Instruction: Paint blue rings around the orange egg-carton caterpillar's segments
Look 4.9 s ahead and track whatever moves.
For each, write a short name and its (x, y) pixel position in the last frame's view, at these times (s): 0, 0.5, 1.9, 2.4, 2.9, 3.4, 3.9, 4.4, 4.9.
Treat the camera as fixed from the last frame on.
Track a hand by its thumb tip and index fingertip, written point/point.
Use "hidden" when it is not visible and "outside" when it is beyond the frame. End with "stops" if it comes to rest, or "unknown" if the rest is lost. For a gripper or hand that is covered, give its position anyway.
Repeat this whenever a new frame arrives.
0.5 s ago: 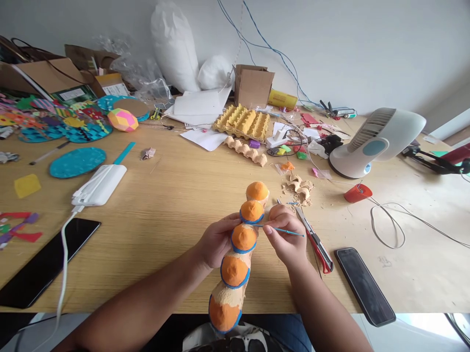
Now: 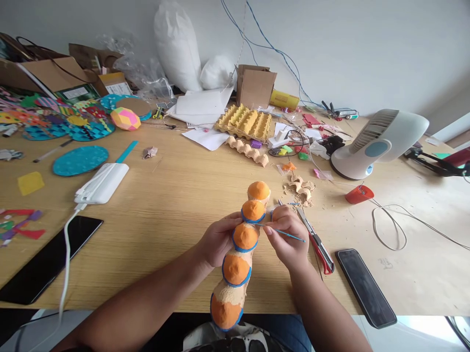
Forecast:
orange egg-carton caterpillar: (245, 239) (247, 238) (253, 236) (254, 236) (255, 238) (255, 239) (254, 237) (249, 238) (250, 240)
thin blue paintbrush: (283, 233) (282, 234) (276, 231) (278, 231) (278, 232) (279, 230) (283, 222) (282, 227) (282, 227)
left hand: (245, 217)/(248, 219) (246, 217)/(253, 215) (249, 220)/(253, 220) (249, 222)/(253, 223) (251, 223)/(253, 228) (253, 224)/(255, 229) (251, 221)/(254, 222) (246, 217)/(251, 215) (246, 219)/(253, 217)
right hand: (265, 225)/(267, 233) (264, 227)/(267, 234) (261, 220)/(266, 229) (262, 221)/(267, 230) (262, 222)/(268, 232) (262, 221)/(268, 232) (269, 216)/(276, 226) (267, 222)/(271, 232) (266, 222)/(269, 230)

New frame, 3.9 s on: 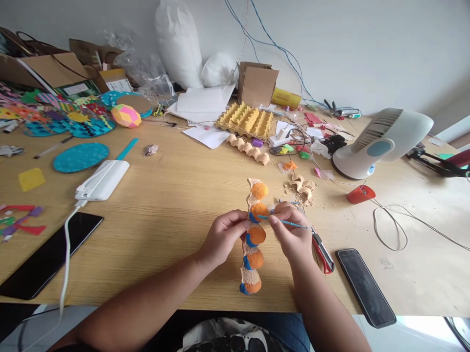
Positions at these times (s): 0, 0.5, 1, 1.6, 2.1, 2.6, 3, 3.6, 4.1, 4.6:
orange egg-carton caterpillar: (255, 236) (250, 236) (250, 238) (248, 241) (246, 243) (248, 240) (250, 239) (254, 237) stops
thin blue paintbrush: (283, 221) (283, 226) (283, 226) (285, 234) (288, 231) (287, 235) (284, 235) (281, 235) stops
right hand: (269, 215)/(276, 225) (268, 221)/(272, 231) (266, 220)/(270, 229) (268, 226)/(272, 235) (269, 224)/(274, 233) (271, 227)/(274, 237) (267, 224)/(271, 234) stops

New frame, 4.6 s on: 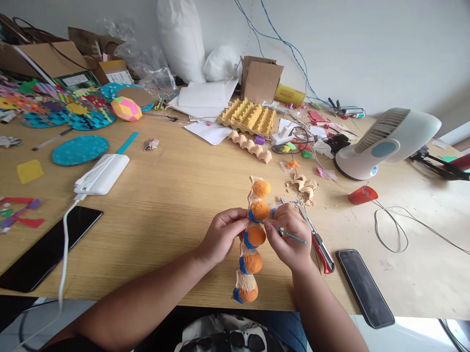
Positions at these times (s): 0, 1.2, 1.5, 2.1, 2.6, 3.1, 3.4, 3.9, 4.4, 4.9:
orange egg-carton caterpillar: (254, 236) (254, 235) (253, 234) (245, 233) (243, 236) (243, 238) (243, 238) (244, 235) stops
thin blue paintbrush: (283, 232) (278, 230) (289, 227) (291, 227) (287, 228) (285, 225) (285, 222) (278, 216) (280, 214) (286, 216)
left hand: (251, 219)/(256, 217) (251, 220)/(256, 220) (251, 215)/(253, 212) (246, 210)/(252, 215) (245, 213)/(254, 217) (246, 213)/(254, 218) stops
right hand: (267, 221)/(273, 232) (263, 219)/(265, 228) (273, 219)/(278, 228) (278, 211)/(270, 218) (272, 227)/(264, 222) (268, 223)/(271, 226) (266, 221)/(269, 221) (264, 219)/(269, 217) (266, 219)/(271, 217) (266, 217)/(273, 219)

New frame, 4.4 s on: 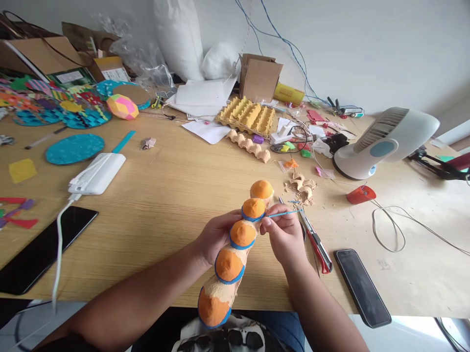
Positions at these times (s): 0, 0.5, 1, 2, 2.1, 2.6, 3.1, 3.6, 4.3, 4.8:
thin blue paintbrush: (278, 214) (284, 216) (284, 218) (281, 213) (281, 212) (279, 219) (284, 225) (286, 224) (287, 219) (289, 221)
right hand: (263, 219)/(268, 217) (264, 217)/(271, 219) (268, 219)/(270, 219) (264, 216)/(271, 216) (264, 216)/(271, 216) (265, 221)/(268, 222) (263, 224)/(268, 227) (267, 221)/(272, 225) (273, 217)/(277, 220) (271, 218)/(277, 223)

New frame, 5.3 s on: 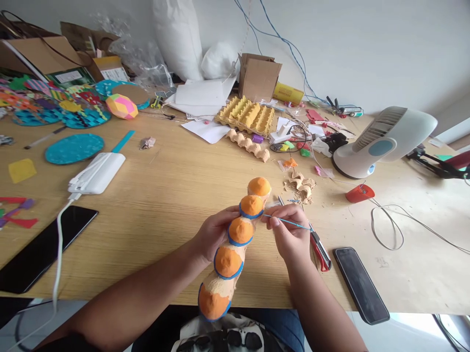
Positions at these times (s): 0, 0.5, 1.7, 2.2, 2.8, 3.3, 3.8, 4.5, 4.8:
thin blue paintbrush: (287, 222) (279, 228) (278, 227) (274, 231) (271, 242) (275, 243) (280, 226) (275, 223) (278, 228)
right hand: (270, 217)/(274, 220) (259, 221)/(263, 228) (259, 220)/(265, 225) (258, 225)/(259, 227) (259, 229)/(253, 229) (263, 231)/(255, 229) (265, 221)/(264, 225) (259, 219)/(264, 224) (261, 220)/(266, 229)

